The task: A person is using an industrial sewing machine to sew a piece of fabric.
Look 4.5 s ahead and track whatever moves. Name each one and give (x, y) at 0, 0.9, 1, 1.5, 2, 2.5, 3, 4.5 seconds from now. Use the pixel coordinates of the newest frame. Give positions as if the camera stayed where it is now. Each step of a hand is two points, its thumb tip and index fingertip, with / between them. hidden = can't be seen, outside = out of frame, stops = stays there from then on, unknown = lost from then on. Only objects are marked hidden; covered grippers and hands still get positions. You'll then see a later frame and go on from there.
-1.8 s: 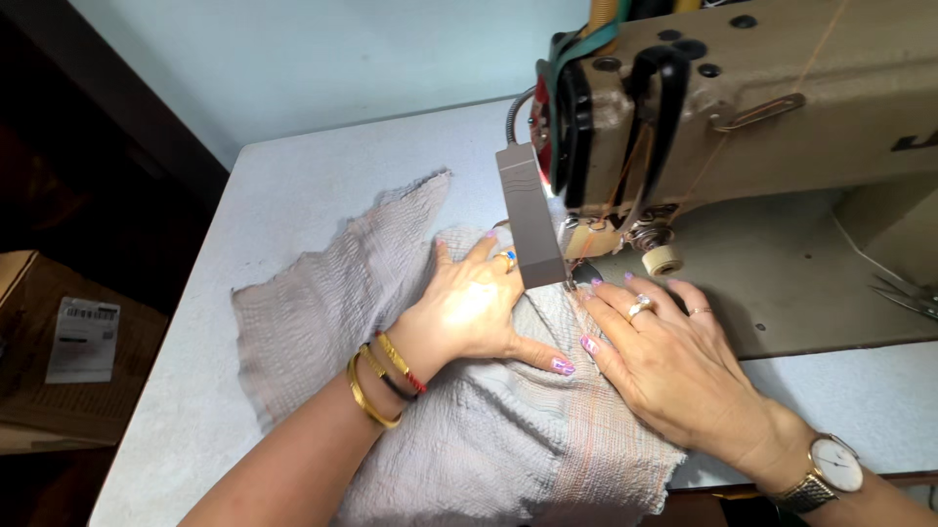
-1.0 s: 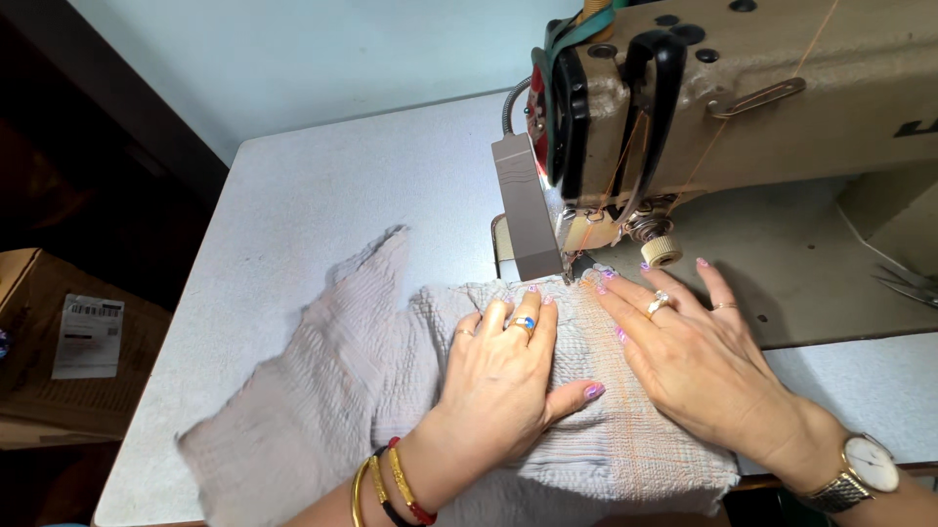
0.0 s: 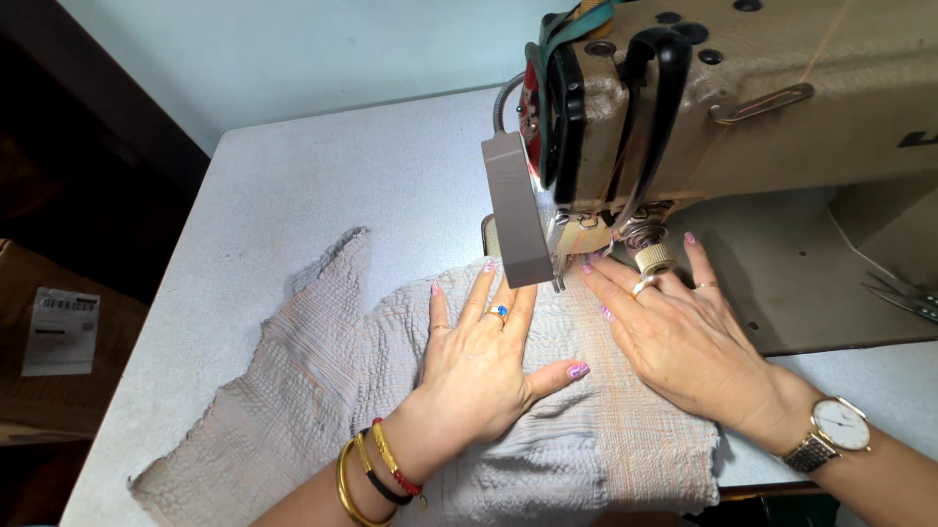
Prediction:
grey crinkled fabric piece: (407, 378) (412, 367) (414, 369) (417, 370) (416, 349) (418, 319) (416, 286) (418, 253)
left hand: (581, 370)/(530, 280) (597, 384)/(530, 296) (615, 424)/(545, 297) (611, 424)/(533, 293) (600, 391)/(531, 264) (587, 357)/(518, 219) (590, 315)/(524, 206) (595, 355)/(539, 223)
right hand: (615, 319)/(582, 271) (611, 318)/(591, 271) (606, 353)/(594, 288) (606, 345)/(597, 278) (601, 315)/(592, 253) (598, 295)/(587, 264) (575, 249)/(581, 229) (595, 264)/(576, 233)

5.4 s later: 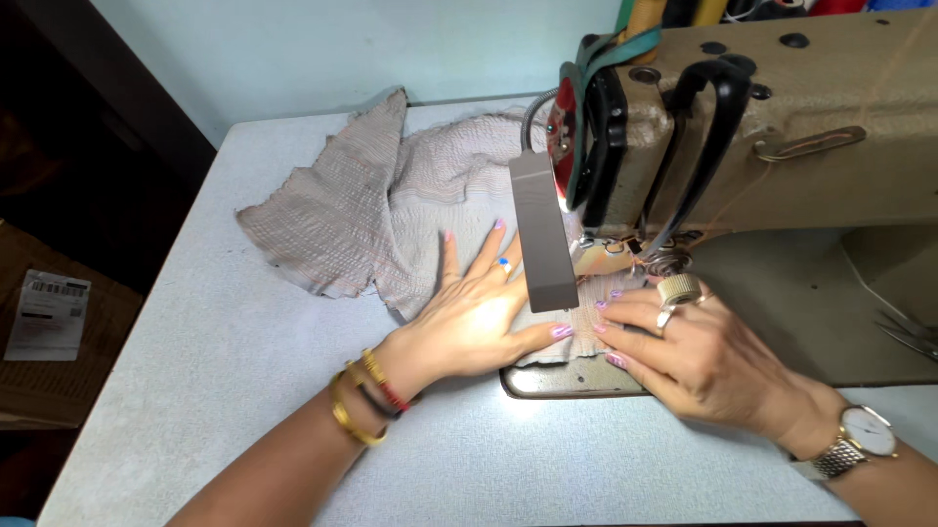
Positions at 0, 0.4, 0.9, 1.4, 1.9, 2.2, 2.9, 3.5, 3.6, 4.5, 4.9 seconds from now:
grey crinkled fabric piece: (432, 222) (441, 211) (437, 194) (440, 172) (433, 169) (334, 301) (649, 453) (692, 447) (690, 446) (693, 419) (695, 403)
left hand: (561, 330)/(565, 247) (541, 330)/(553, 274) (534, 305)/(550, 254) (531, 260)/(539, 223) (523, 235)/(521, 204) (485, 313)/(432, 268) (541, 425)/(550, 330) (603, 453)/(560, 333) (601, 452)/(559, 332) (603, 391)/(565, 287) (595, 363)/(581, 265)
right hand: (610, 353)/(597, 332) (617, 345)/(602, 333) (620, 328)/(596, 306) (614, 315)/(591, 282) (576, 401)/(550, 366) (465, 498)/(436, 415) (720, 414)/(724, 427) (752, 378)/(750, 394) (744, 377)/(747, 392) (741, 316)/(733, 335) (779, 302)/(743, 311)

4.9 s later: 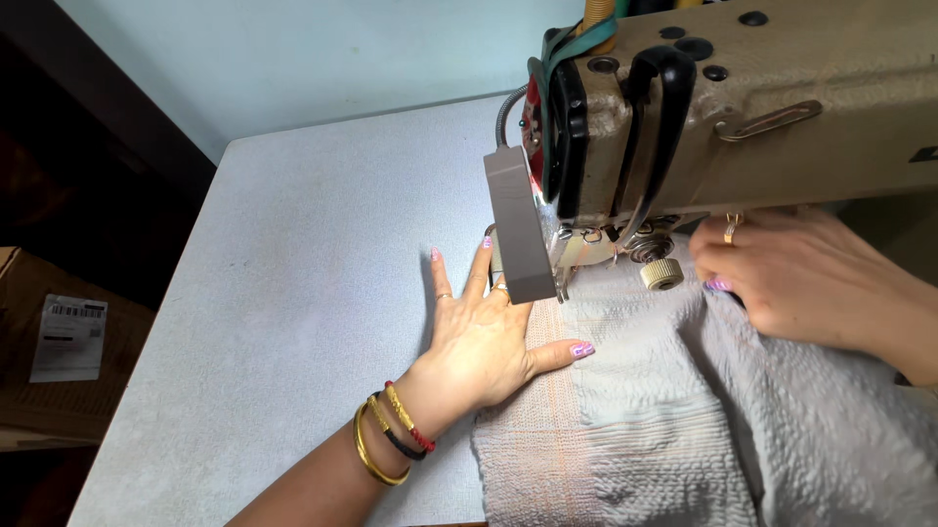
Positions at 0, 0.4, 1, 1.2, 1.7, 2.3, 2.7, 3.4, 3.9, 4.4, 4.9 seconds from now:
grey crinkled fabric piece: (689, 384) (692, 370) (723, 353) (737, 355) (743, 345) (748, 333) (741, 315) (748, 313) (743, 307) (731, 286) (724, 261)
left hand: (586, 349)/(568, 253) (584, 321)/(565, 235) (609, 394)/(541, 305) (609, 402)/(538, 305) (602, 381)/(542, 275) (588, 341)/(563, 248) (581, 317)/(575, 241) (597, 379)/(541, 296) (590, 375)/(546, 270) (581, 335)/(571, 250) (585, 306)/(550, 229)
right hand: (769, 277)/(734, 289) (759, 250)/(740, 266) (620, 380)/(596, 321) (621, 384)/(598, 320) (617, 365)/(595, 304) (602, 321)/(589, 274) (597, 294)/(578, 257) (606, 336)/(591, 278) (610, 340)/(591, 279) (602, 305)/(586, 256) (589, 262)/(608, 275)

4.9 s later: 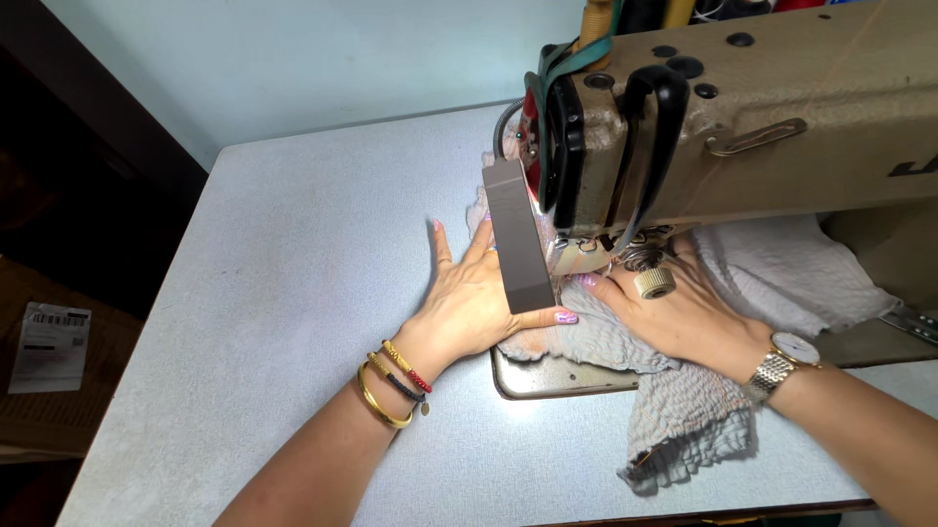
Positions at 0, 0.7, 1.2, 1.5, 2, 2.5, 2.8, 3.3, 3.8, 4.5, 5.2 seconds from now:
grey crinkled fabric piece: (715, 271) (682, 263) (690, 267) (677, 260) (692, 249) (688, 260) (687, 259) (693, 250) (719, 245) (411, 254) (410, 412)
left hand: (580, 315)/(545, 239) (560, 346)/(526, 256) (559, 347)/(534, 261) (558, 347)/(514, 278) (561, 345)/(511, 263) (549, 344)/(540, 259) (550, 342)/(537, 259) (551, 319)/(536, 234) (528, 206)/(524, 168) (459, 325)/(432, 327) (596, 477)/(561, 366)
right hand: (584, 271)/(601, 283) (632, 308)/(613, 266) (658, 348)/(639, 347) (742, 283)/(706, 272) (668, 341)/(668, 359) (583, 412)/(579, 312) (585, 403)/(579, 304) (582, 361)/(576, 279) (579, 337)/(575, 269) (579, 393)/(546, 352) (613, 345)/(627, 336)

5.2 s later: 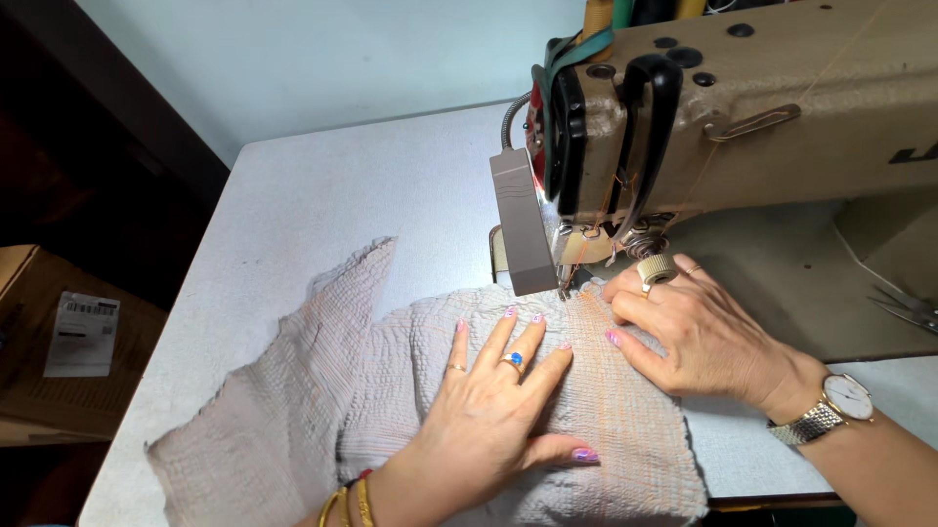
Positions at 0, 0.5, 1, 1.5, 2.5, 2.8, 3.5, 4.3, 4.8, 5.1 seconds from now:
grey crinkled fabric piece: (418, 395) (427, 400) (427, 388) (423, 362) (443, 353) (436, 337) (435, 323) (438, 293) (439, 265) (439, 262)
left hand: (596, 460)/(564, 354) (625, 442)/(555, 321) (611, 405)/(539, 295) (607, 371)/(557, 251) (592, 305)/(606, 240) (620, 413)/(553, 313) (617, 385)/(544, 292) (606, 335)/(593, 244) (596, 311)/(607, 239) (582, 340)/(561, 276)
right hand: (617, 336)/(631, 327) (625, 318)/(622, 305) (622, 336)/(605, 289) (623, 338)/(595, 269) (623, 332)/(601, 274) (625, 366)/(616, 330) (639, 340)/(611, 302) (621, 325)/(599, 283) (619, 335)/(601, 307) (610, 354)/(599, 333)

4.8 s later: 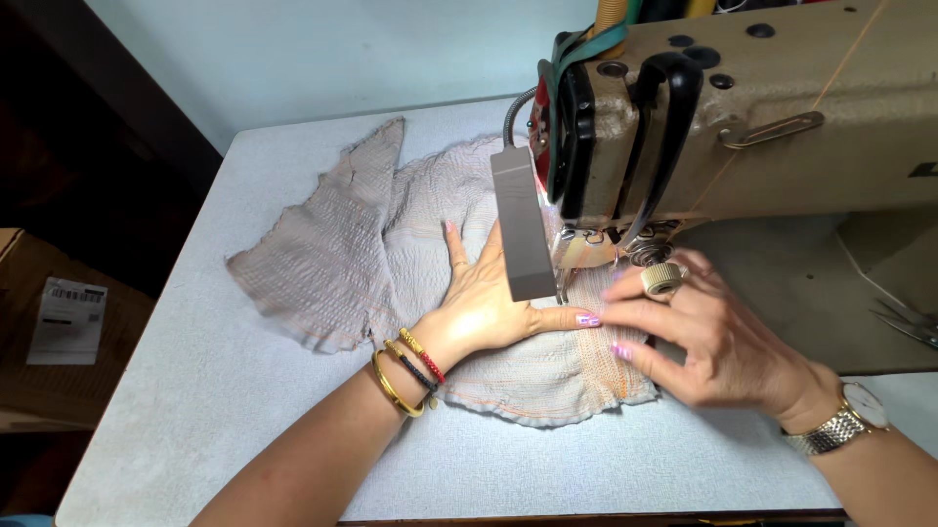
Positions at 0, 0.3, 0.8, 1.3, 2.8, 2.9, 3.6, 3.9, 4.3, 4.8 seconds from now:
grey crinkled fabric piece: (432, 266) (433, 263) (435, 246) (436, 222) (439, 161) (437, 163) (426, 434) (489, 444) (587, 446) (653, 433)
left hand: (594, 319)/(607, 244) (578, 349)/(558, 281) (556, 347)/(536, 309) (542, 307)/(550, 269) (491, 222)/(484, 184) (484, 229)/(476, 188) (478, 337)/(449, 326) (495, 399)/(525, 320) (548, 435)/(550, 314) (612, 431)/(549, 309)
right hand: (616, 345)/(599, 315) (607, 363)/(596, 341) (607, 348)/(604, 337) (611, 325)/(595, 306) (643, 294)/(593, 275) (635, 303)/(595, 289) (573, 464)/(572, 430) (599, 421)/(646, 407) (647, 373)/(675, 380) (670, 320)/(686, 331)

